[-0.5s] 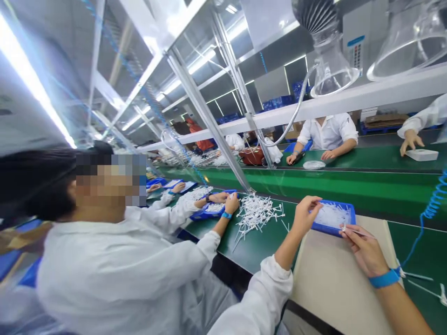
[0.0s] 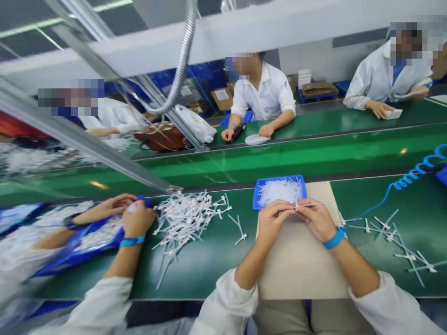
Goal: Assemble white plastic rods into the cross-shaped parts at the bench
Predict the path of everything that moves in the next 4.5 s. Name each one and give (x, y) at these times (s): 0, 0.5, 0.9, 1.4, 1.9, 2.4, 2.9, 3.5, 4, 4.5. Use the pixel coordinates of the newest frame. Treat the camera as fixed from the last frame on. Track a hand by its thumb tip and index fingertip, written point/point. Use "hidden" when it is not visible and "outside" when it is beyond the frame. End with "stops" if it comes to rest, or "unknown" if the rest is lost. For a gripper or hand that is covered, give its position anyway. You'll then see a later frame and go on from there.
left hand: (294, 208)/(294, 210) (292, 209)/(295, 209) (292, 209)/(296, 209) (292, 211)/(297, 211) (293, 207)/(295, 207) (294, 210)/(296, 210) (294, 207)/(294, 206) (298, 209)/(297, 206) (243, 246)/(237, 229) (241, 242)/(245, 232)

